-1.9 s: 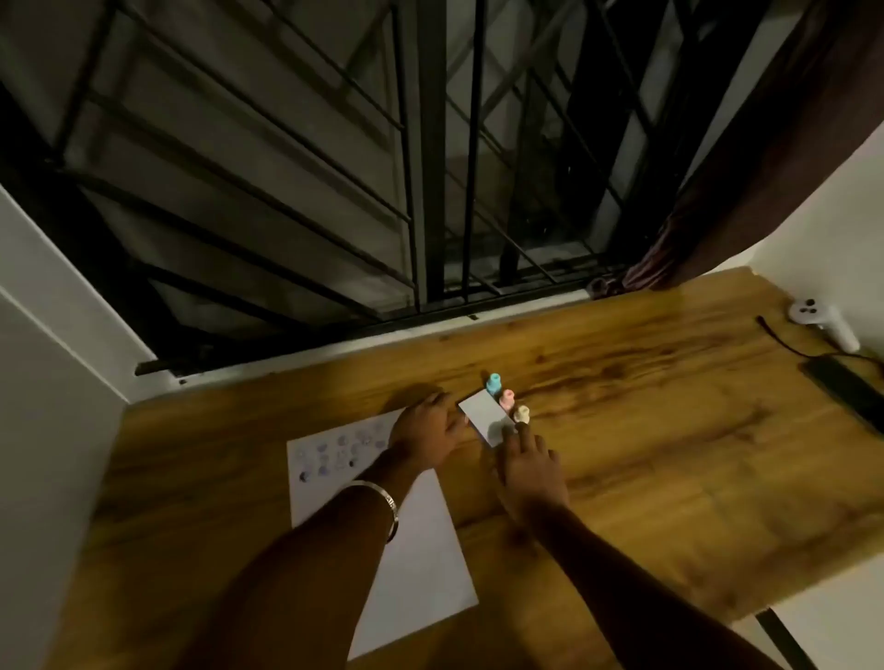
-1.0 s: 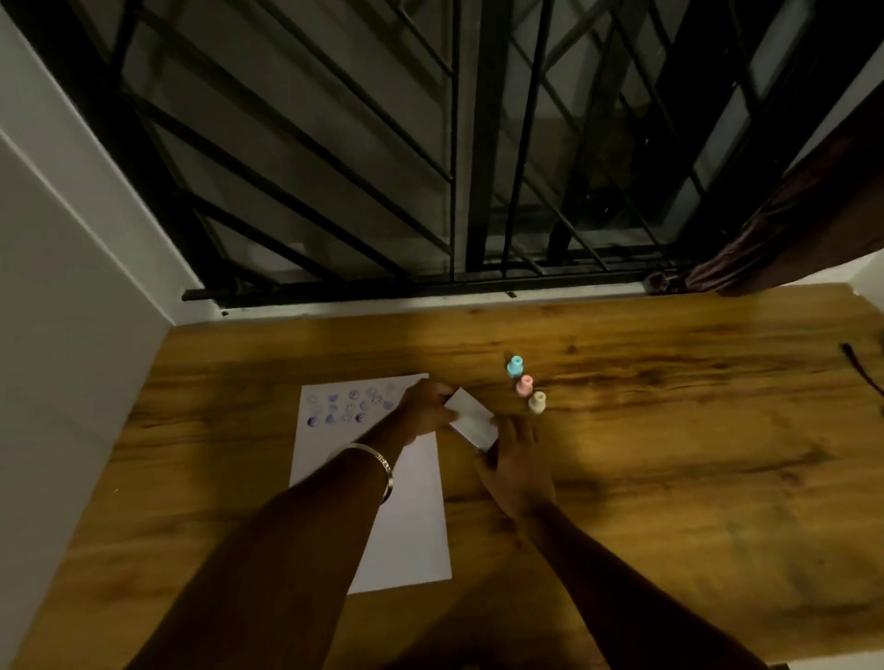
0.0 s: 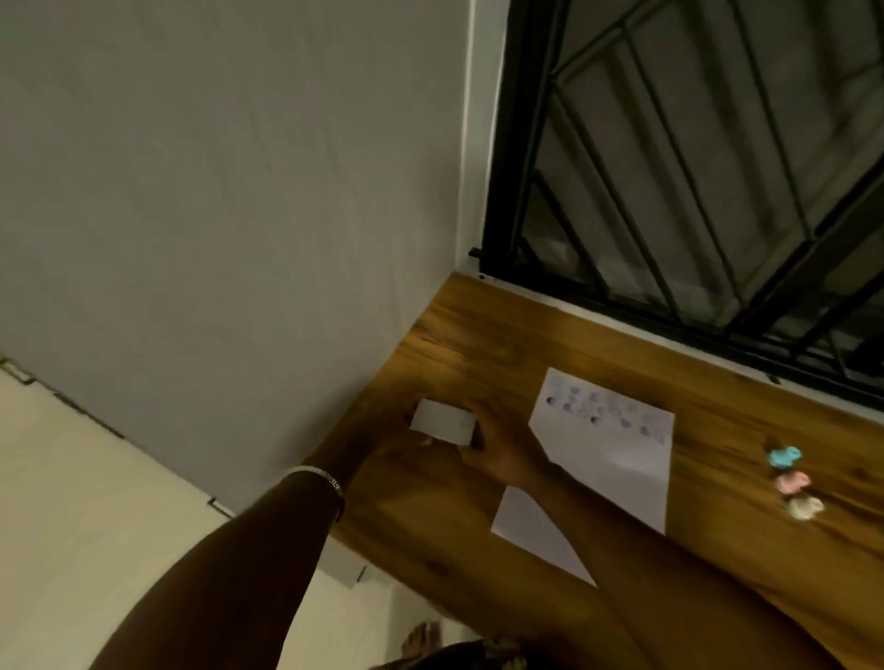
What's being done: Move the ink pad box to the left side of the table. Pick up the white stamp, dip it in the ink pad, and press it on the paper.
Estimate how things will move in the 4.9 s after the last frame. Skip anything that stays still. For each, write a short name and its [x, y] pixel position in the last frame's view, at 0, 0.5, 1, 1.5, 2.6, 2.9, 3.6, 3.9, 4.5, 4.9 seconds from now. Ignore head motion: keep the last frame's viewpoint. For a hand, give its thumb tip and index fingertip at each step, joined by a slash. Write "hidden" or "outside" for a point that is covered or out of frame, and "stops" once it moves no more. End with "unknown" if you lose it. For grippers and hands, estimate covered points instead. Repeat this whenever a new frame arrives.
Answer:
ink pad box with white lid: [443, 423] [430, 433] [428, 431] [426, 423] stops
small white stamp: [805, 508] [805, 508] [805, 508] [805, 508] [805, 508] [805, 508] [805, 508] [799, 511] [609, 435] [467, 411]
left hand: [432, 441]/[425, 393] [421, 459]/[405, 402] [410, 420]/[397, 426] [391, 412]/[389, 412] [433, 373]/[431, 394] [548, 394]/[548, 391] [751, 491]/[752, 487] [736, 485]/[739, 487] [620, 449]/[611, 437] [475, 423]/[464, 426]
right hand: [455, 447]/[465, 398] [444, 452]/[441, 411] [448, 409]/[449, 422] [449, 397]/[449, 396] [511, 396]/[506, 389] [608, 423]/[604, 410] [832, 531]/[837, 493] [820, 506]/[826, 488] [622, 433]/[625, 435] [463, 406]/[465, 412]

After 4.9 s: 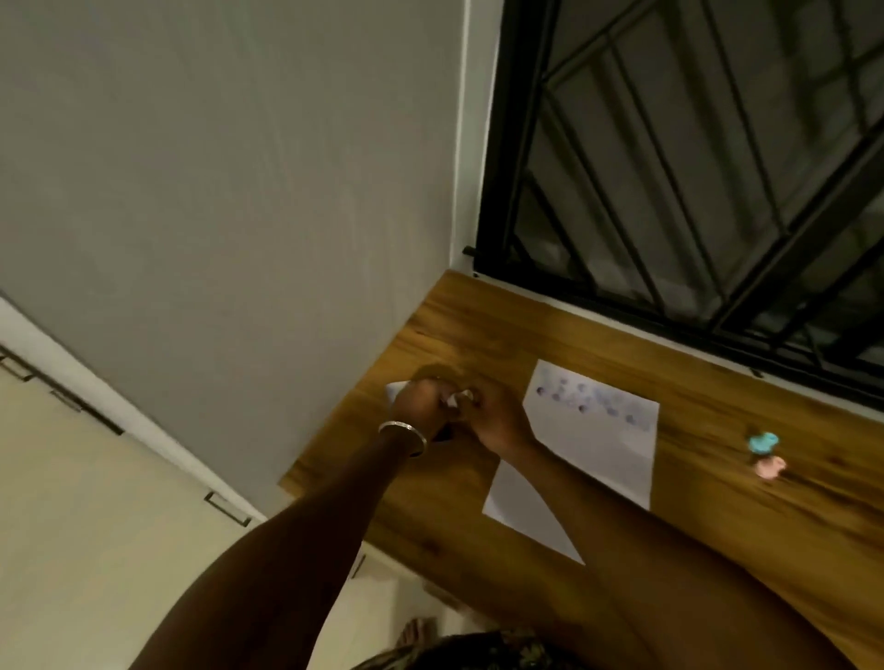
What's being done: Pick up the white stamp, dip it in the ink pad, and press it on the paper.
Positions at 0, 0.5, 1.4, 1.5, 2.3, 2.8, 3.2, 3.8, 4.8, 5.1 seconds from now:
small white stamp: [460, 399] [408, 402] [425, 420] [425, 421] [609, 417] [605, 405] [591, 410] [622, 410] [634, 432] [713, 468]
left hand: [467, 409]/[457, 412] [397, 423]/[396, 412] [393, 404]/[392, 408] [396, 401]/[395, 404] [562, 418]/[556, 403] [580, 462]/[572, 432] [581, 463]/[572, 430] [574, 410]/[580, 413] [632, 426]/[633, 431] [654, 428]/[661, 441]
right hand: [456, 393]/[458, 399] [407, 397]/[405, 397] [425, 420]/[426, 412] [428, 419]/[427, 412] [608, 413]/[615, 406] [607, 402]/[612, 398] [594, 404]/[599, 404] [621, 405]/[626, 405] [635, 427]/[634, 419] [716, 462]/[715, 469]

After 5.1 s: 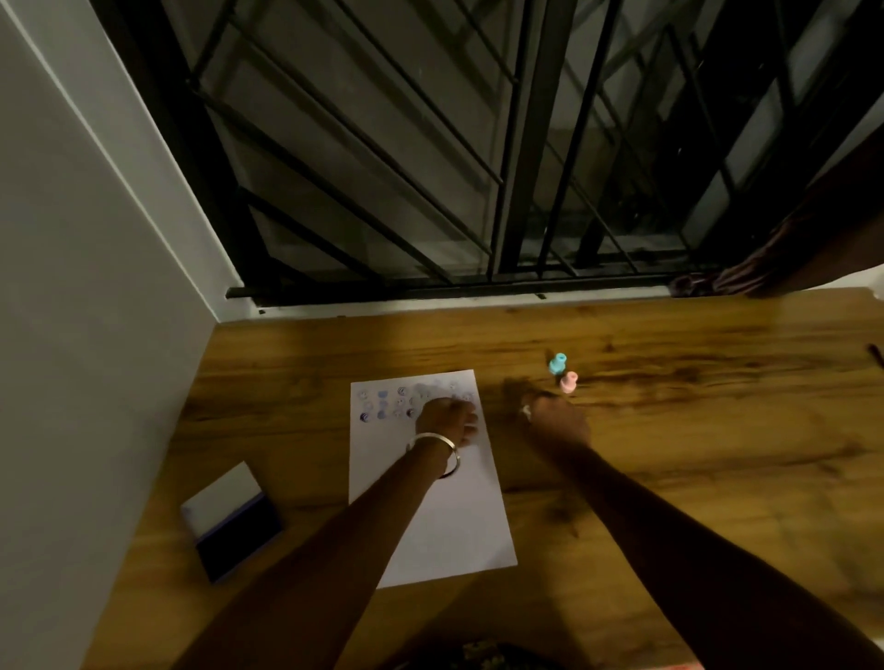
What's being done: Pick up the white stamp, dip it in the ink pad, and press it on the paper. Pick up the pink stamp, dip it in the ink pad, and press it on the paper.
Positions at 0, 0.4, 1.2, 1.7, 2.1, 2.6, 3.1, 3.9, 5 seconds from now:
small white stamp: [528, 410] [563, 408] stops
small pink stamp: [569, 381] [569, 381] [519, 382] [358, 411] [220, 469] [240, 530] [240, 525] [446, 400] [441, 406]
left hand: [469, 402]/[479, 412] [502, 400]/[512, 408] [477, 392]/[485, 394] [354, 413]/[361, 411] [188, 464]/[202, 476] [160, 486]/[175, 502] [179, 477]/[189, 488] [406, 430]/[414, 435] [438, 462]/[404, 410]
right hand: [528, 405]/[531, 409] [563, 399]/[573, 376] [524, 368]/[533, 375] [353, 401]/[364, 401] [210, 471]/[221, 483] [226, 531]/[237, 528] [227, 526]/[235, 526] [438, 400]/[442, 398] [434, 406]/[436, 395]

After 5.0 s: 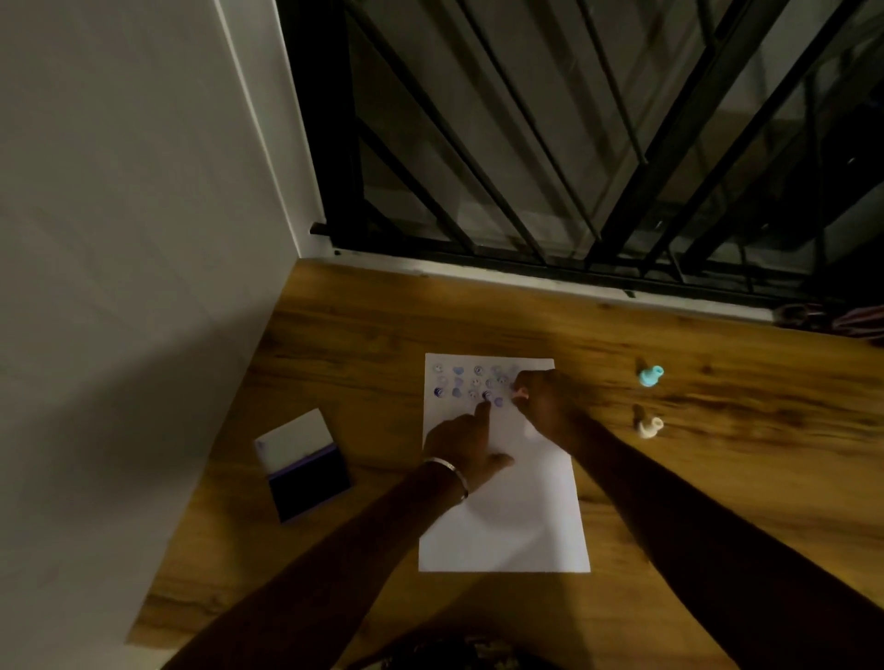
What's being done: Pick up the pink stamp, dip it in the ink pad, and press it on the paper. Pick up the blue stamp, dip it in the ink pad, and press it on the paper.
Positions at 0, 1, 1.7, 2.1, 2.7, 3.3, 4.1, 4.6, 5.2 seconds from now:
small pink stamp: [519, 394] [525, 404] [601, 409] [638, 392] [641, 394] stops
small blue stamp: [651, 376] [651, 376] [651, 376] [651, 376] [651, 376] [644, 377] [564, 353] [403, 397] [320, 464]
left hand: [513, 454]/[484, 391] [511, 391]/[514, 400] [595, 400]/[595, 405] [631, 388]/[623, 391] [614, 385]/[608, 392] [606, 384]/[612, 390] [562, 358]/[564, 352] [349, 368]/[357, 382] [263, 396]/[275, 408]
right hand: [515, 394]/[516, 381] [517, 399]/[522, 413] [611, 399]/[608, 406] [639, 388]/[635, 392] [653, 390]/[654, 391] [664, 378]/[669, 361] [570, 358]/[573, 353] [395, 408]/[396, 394] [309, 473]/[312, 462]

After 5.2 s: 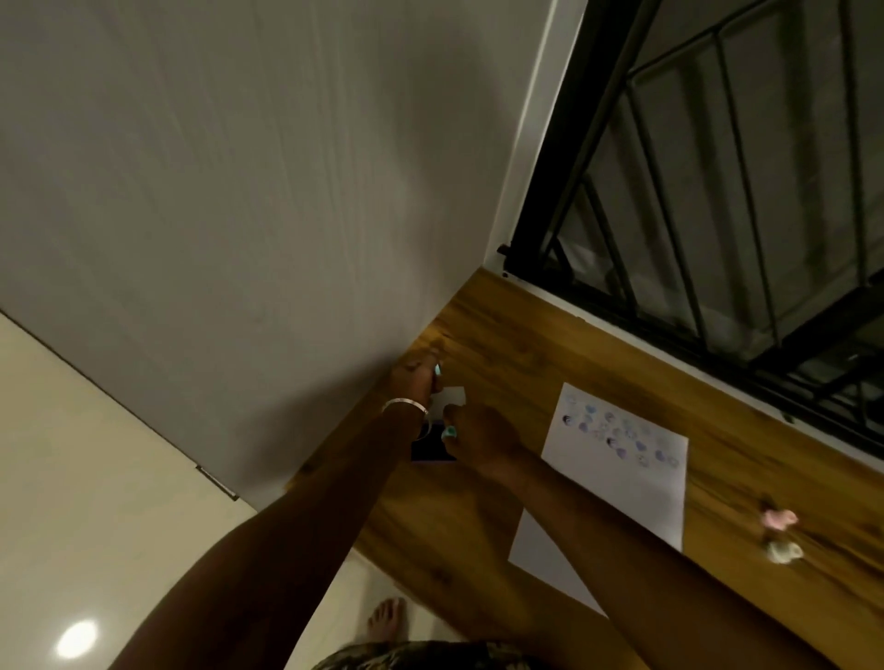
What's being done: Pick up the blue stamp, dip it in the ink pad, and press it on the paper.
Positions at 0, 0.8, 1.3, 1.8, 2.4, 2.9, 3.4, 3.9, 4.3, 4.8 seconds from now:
small blue stamp: [449, 432] [453, 431] [610, 452] [680, 473] [665, 464] [655, 465] [671, 461] [630, 472] [635, 492] [659, 494]
left hand: [437, 356]/[444, 369] [448, 361]/[449, 374] [554, 387]/[563, 406] [655, 548]/[650, 474] [649, 552]/[648, 475] [647, 551]/[649, 474] [647, 489]/[633, 478] [637, 453]/[640, 460] [631, 479]/[638, 488] [667, 479]/[672, 487]
right hand: [448, 432]/[451, 425] [449, 425]/[453, 420] [607, 449]/[613, 436] [683, 471]/[684, 465] [668, 463]/[668, 451] [668, 458]/[665, 451] [672, 461]/[677, 452] [637, 468]/[639, 451] [640, 487]/[640, 482] [663, 487]/[666, 479]

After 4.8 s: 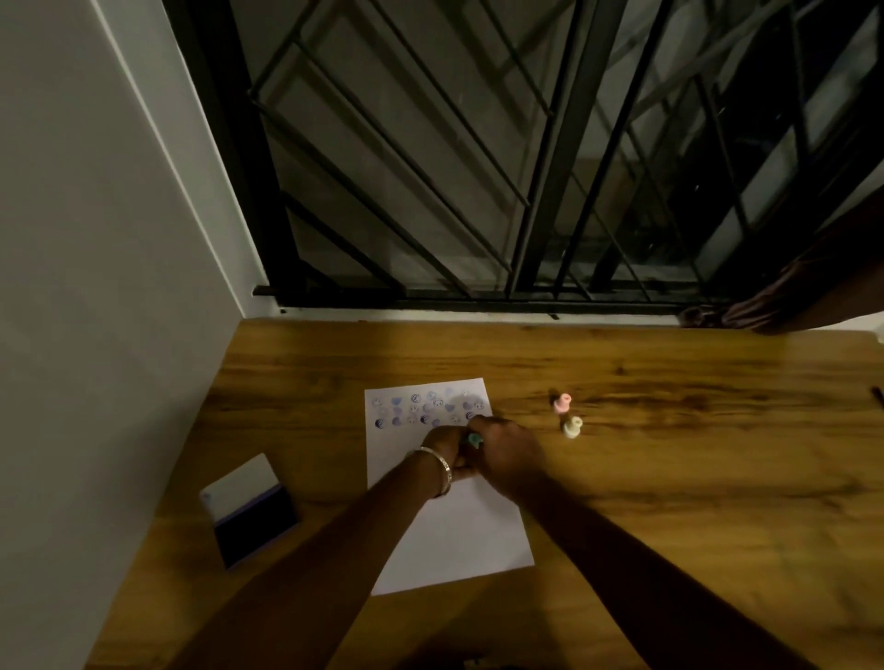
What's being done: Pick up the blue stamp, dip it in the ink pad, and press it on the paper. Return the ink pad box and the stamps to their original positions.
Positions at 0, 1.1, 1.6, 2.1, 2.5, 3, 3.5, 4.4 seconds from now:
ink pad box with white lid: [249, 510] [249, 510] [249, 510] [249, 510] [247, 507] [252, 504] [255, 516] [264, 527]
small blue stamp: [474, 441] [549, 385] stops
left hand: [470, 426]/[478, 430] [488, 401]/[499, 405] [393, 403]/[406, 406] [204, 481]/[206, 485] [183, 503]/[188, 499] [202, 515]/[196, 490] [200, 529]/[203, 522] [241, 574]/[224, 540]
right hand: [464, 438]/[467, 429] [552, 389]/[548, 387] [482, 380]/[482, 379] [331, 435]/[333, 441] [250, 487]/[249, 458] [270, 469]/[259, 457] [281, 475]/[274, 474] [305, 532]/[286, 507]

